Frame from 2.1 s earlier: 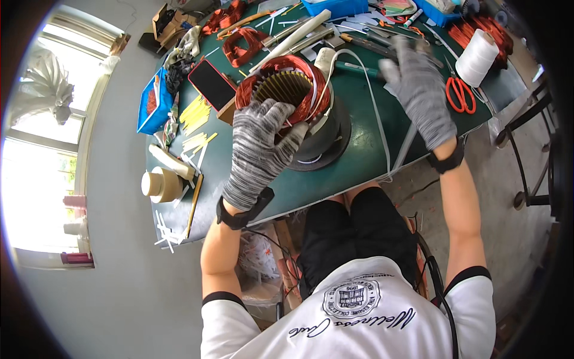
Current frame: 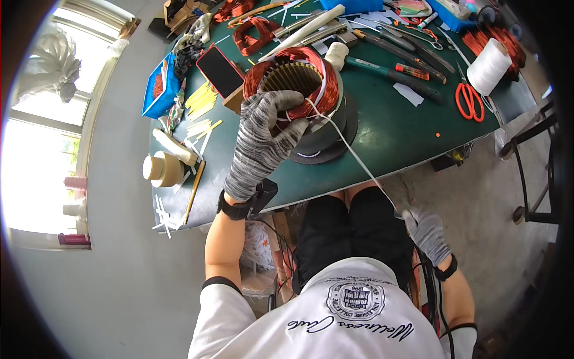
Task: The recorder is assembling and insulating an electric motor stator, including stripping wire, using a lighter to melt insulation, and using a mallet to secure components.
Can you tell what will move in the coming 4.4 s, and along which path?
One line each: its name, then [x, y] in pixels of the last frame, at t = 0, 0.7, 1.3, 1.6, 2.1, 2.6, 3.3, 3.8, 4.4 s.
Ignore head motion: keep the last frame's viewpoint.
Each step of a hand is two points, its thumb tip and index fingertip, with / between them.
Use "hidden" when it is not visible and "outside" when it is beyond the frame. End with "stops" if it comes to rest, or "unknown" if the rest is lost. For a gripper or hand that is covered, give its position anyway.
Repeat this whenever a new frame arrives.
motor stator with copper windings: [294, 92] [299, 87] [295, 88] [297, 90] [293, 91] [272, 98] [293, 90] stops
white binding cord: [355, 156] [358, 146] [362, 128] [332, 116] [343, 167] [405, 165] [360, 187] [330, 184] [336, 132]
left hand: [300, 124]/[296, 101] [322, 118]/[310, 101] [310, 116]/[301, 102] [316, 116]/[306, 93] [303, 113]/[259, 61] [309, 123]/[295, 92] [314, 115]/[312, 79] [300, 116]/[298, 90] [305, 119]/[302, 95]
right hand: [405, 211]/[408, 209] [350, 146]/[340, 144] [360, 63]/[347, 84] [346, 126]/[333, 99] [346, 179]/[331, 158] [475, 264]/[477, 256] [358, 143]/[338, 151] [330, 116]/[328, 134] [377, 117]/[359, 100]

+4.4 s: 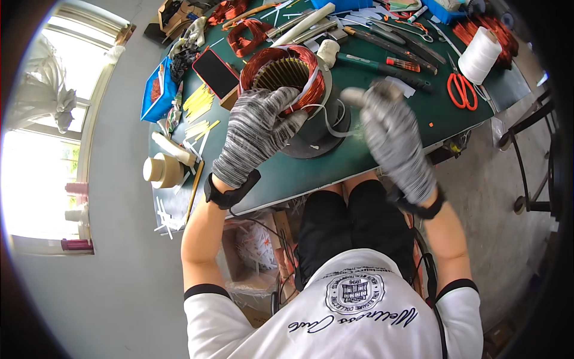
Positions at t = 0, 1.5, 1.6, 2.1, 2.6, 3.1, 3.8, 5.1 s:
white binding cord: [328, 126] [335, 141] [329, 118] [324, 177] [371, 138] [306, 147] [406, 146] [340, 189]
left hand: [298, 115]/[294, 91] [294, 115]/[288, 85] [304, 110]/[298, 80] [297, 115]/[289, 94] [299, 115]/[291, 102] [293, 114]/[291, 80] [298, 115]/[292, 90] [294, 111]/[285, 94]
right hand: [369, 108]/[350, 92] [370, 154]/[367, 140] [333, 140]/[335, 129] [309, 102]/[302, 110] [388, 52]/[391, 38] [319, 107]/[327, 72] [494, 229]/[498, 214] [319, 113]/[311, 119]

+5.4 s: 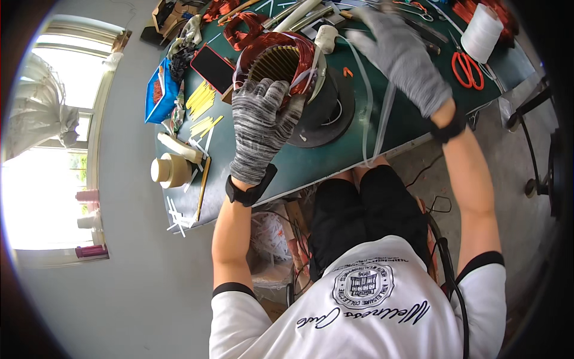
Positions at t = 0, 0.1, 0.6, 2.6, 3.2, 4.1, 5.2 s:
white binding cord: [369, 121] [385, 149] [344, 124] [383, 108] [336, 153] [359, 115] [417, 140]
left hand: [300, 96]/[289, 85] [297, 100]/[287, 86] [296, 101]/[294, 75] [299, 105]/[287, 70] [313, 95]/[297, 75] [308, 99]/[290, 74] [301, 98]/[293, 82]
right hand: [349, 44]/[340, 26] [369, 73]/[356, 53] [365, 118]/[354, 93] [455, 123]/[448, 104] [309, 72]/[292, 62] [363, 92]/[343, 72] [494, 234]/[497, 224]

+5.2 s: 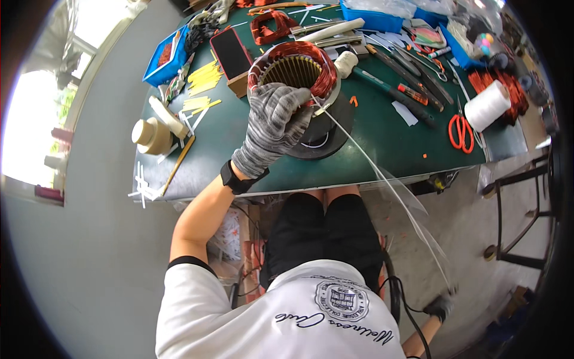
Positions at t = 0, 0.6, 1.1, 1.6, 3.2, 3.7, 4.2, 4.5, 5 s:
motor stator with copper windings: [295, 83] [291, 84] [290, 86] [299, 85] [297, 87] [293, 90] [293, 90] [292, 90] [285, 94]
white binding cord: [387, 182] [288, 149] [325, 192] [375, 142] [333, 148] [347, 146] [409, 167] [330, 161] [309, 207]
left hand: [304, 111]/[305, 95] [297, 120]/[302, 108] [295, 127]/[298, 119] [302, 117]/[300, 99] [307, 114]/[290, 72] [301, 116]/[306, 95] [300, 117]/[302, 96] [295, 115]/[301, 96] [306, 118]/[300, 97]
right hand: [444, 281]/[448, 273] [333, 143]/[325, 144] [332, 112]/[321, 114] [390, 85]/[382, 89] [340, 126]/[322, 109] [381, 140]/[376, 118] [475, 266]/[481, 258] [405, 157]/[408, 138] [318, 115]/[298, 109]

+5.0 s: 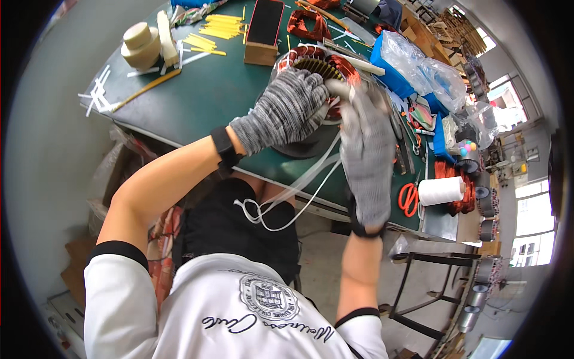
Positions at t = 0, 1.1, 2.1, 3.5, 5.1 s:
motor stator with copper windings: [316, 86] [326, 87] [336, 87] stops
white binding cord: [291, 193] [339, 126] [318, 212] [346, 160] [315, 221]
left hand: [319, 116]/[325, 97] [325, 111]/[328, 90] [320, 110]/[341, 87] [316, 113]/[327, 95] [318, 109]/[332, 95]
right hand: [353, 120]/[339, 106] [345, 141]/[356, 119] [343, 303]/[353, 296] [380, 103]/[362, 96] [359, 329]/[364, 319]

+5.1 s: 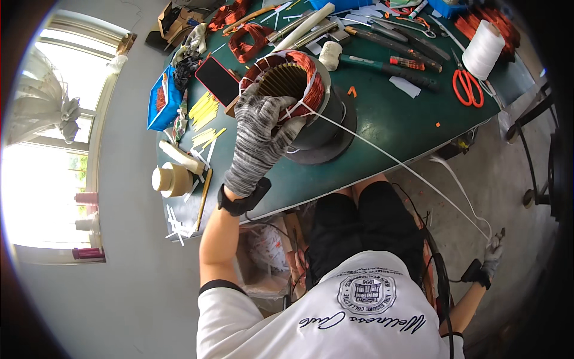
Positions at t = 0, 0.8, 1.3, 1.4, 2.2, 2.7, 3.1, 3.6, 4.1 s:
white binding cord: [408, 169] [342, 186] [339, 197] [313, 199] [408, 146] [336, 163] [377, 142] [328, 142] [345, 219]
left hand: [297, 122]/[292, 102] [298, 120]/[285, 102] [299, 123]/[290, 110] [284, 117]/[276, 109] [297, 118]/[290, 102] [303, 115]/[251, 68] [298, 120]/[275, 91] [289, 121]/[289, 92] [292, 124]/[285, 104]
right hand: [503, 242]/[503, 229] [303, 130]/[289, 127] [328, 118]/[323, 116] [303, 128]/[295, 117] [330, 120]/[310, 94] [313, 133]/[299, 125] [464, 176]/[460, 166] [315, 133]/[311, 115] [324, 134]/[313, 128]

